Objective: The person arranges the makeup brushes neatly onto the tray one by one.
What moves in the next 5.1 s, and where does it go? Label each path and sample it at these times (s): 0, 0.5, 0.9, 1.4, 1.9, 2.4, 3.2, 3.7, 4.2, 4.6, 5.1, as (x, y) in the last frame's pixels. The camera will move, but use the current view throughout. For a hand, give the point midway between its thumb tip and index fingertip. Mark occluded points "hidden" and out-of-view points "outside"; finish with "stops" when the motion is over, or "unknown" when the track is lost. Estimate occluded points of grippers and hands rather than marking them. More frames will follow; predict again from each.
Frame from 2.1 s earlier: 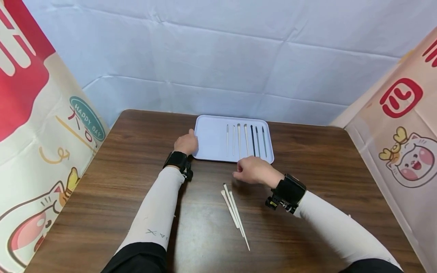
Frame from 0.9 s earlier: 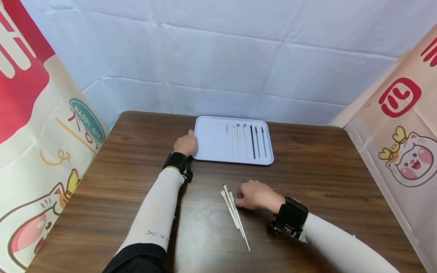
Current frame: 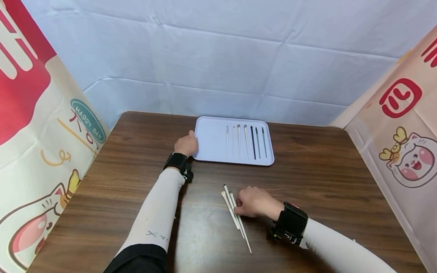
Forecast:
long cream makeup brush with pale tip: (241, 222) (243, 221) (244, 217) (245, 212) (245, 204) (243, 191) (238, 176) (233, 167) (228, 157) (226, 152) (224, 146)
right hand: (246, 210) (247, 209) (247, 206) (248, 201) (248, 192) (247, 182) (242, 165) (239, 157) (233, 148) (231, 143) (230, 138)

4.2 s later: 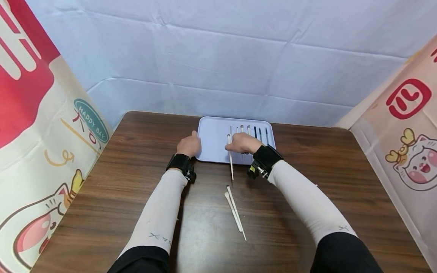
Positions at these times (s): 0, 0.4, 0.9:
long cream makeup brush with pale tip: (231, 158) (229, 153) (228, 147)
right hand: (237, 148) (234, 144) (234, 139)

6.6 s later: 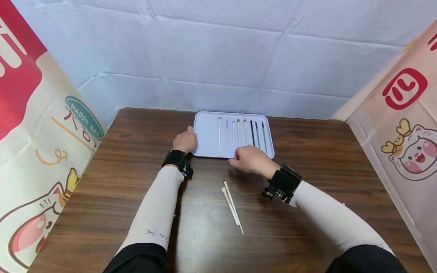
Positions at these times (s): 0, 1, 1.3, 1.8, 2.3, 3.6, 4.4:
slim cream makeup brush with dark tip: (234, 207) (234, 207) (234, 207) (234, 207) (237, 207) (237, 197) (234, 187)
right hand: (239, 163) (240, 183) (239, 190) (238, 196) (239, 197) (241, 188) (237, 179)

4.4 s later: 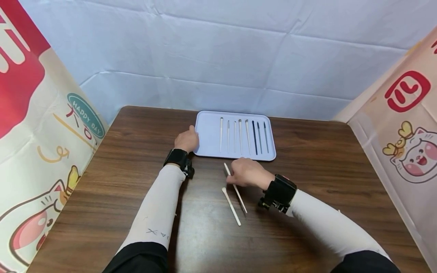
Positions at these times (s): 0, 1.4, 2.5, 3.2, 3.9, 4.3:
slim cream makeup brush with dark tip: (236, 187) (225, 167) (218, 151) (216, 142) (216, 136) (215, 136)
right hand: (239, 179) (228, 159) (223, 142) (221, 134) (221, 129) (221, 129)

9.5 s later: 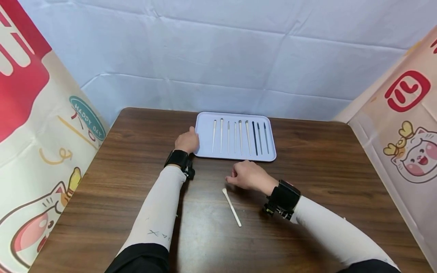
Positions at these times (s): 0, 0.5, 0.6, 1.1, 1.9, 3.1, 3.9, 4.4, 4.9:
short cream makeup brush with wide head: (232, 207) (232, 207) (232, 207) (232, 207) (233, 208) (230, 202) (227, 191) (222, 179) (216, 170)
right hand: (237, 181) (237, 190) (237, 192) (236, 201) (237, 206) (236, 200) (232, 188) (228, 176) (220, 168)

